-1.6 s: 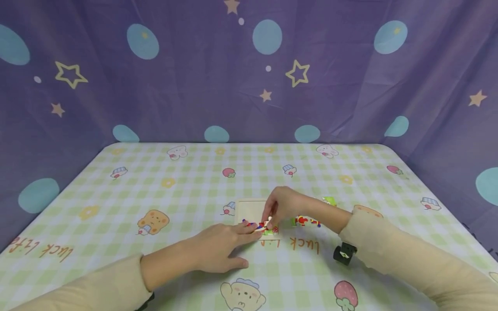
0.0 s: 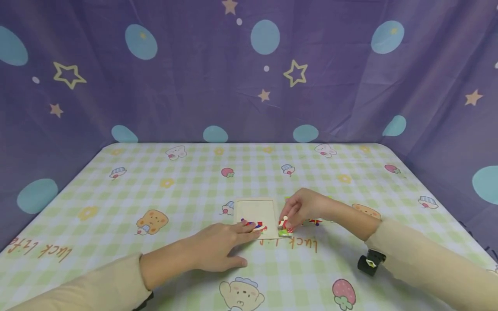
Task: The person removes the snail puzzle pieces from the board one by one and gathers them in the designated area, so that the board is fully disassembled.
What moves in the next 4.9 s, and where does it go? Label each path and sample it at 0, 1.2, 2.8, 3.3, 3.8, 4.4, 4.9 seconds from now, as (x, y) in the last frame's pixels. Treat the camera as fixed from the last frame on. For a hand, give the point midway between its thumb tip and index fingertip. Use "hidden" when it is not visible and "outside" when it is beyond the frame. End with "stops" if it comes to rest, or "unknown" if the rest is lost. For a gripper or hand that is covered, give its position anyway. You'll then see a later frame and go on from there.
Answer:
green and red corner puzzle piece with white tab: (285, 229) (342, 234) stops
right hand: (278, 224) (336, 231) (314, 214) (282, 212) (260, 222) (258, 226) (256, 225)

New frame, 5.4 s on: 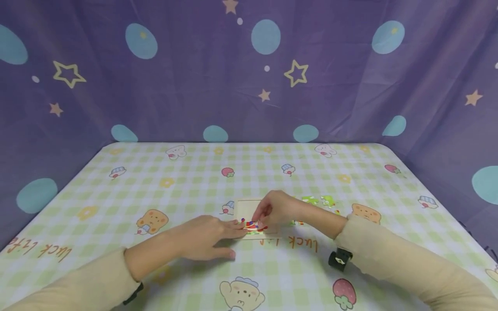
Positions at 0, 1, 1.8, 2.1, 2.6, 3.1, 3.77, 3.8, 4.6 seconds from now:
red, white and blue striped puzzle piece: (253, 227) (255, 228) (263, 223) (275, 223) (300, 228) (320, 237) stops
right hand: (252, 224) (249, 225) (258, 220) (270, 220) (294, 225) (313, 234) (316, 231) (315, 230) (286, 225)

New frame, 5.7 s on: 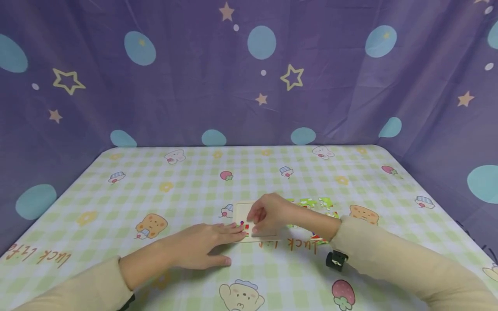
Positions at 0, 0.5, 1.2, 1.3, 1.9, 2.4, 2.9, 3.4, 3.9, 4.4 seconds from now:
lime green corner puzzle piece with red markings: (244, 228) (244, 228) (243, 230) (242, 230) (242, 230) (242, 230) (242, 230) (249, 230) (273, 231) hidden
left hand: (234, 248) (234, 247) (230, 242) (228, 238) (231, 220) stops
right hand: (245, 227) (243, 224) (240, 224) (240, 225) (241, 224) (240, 222) (237, 221) (244, 222) (267, 223) unknown

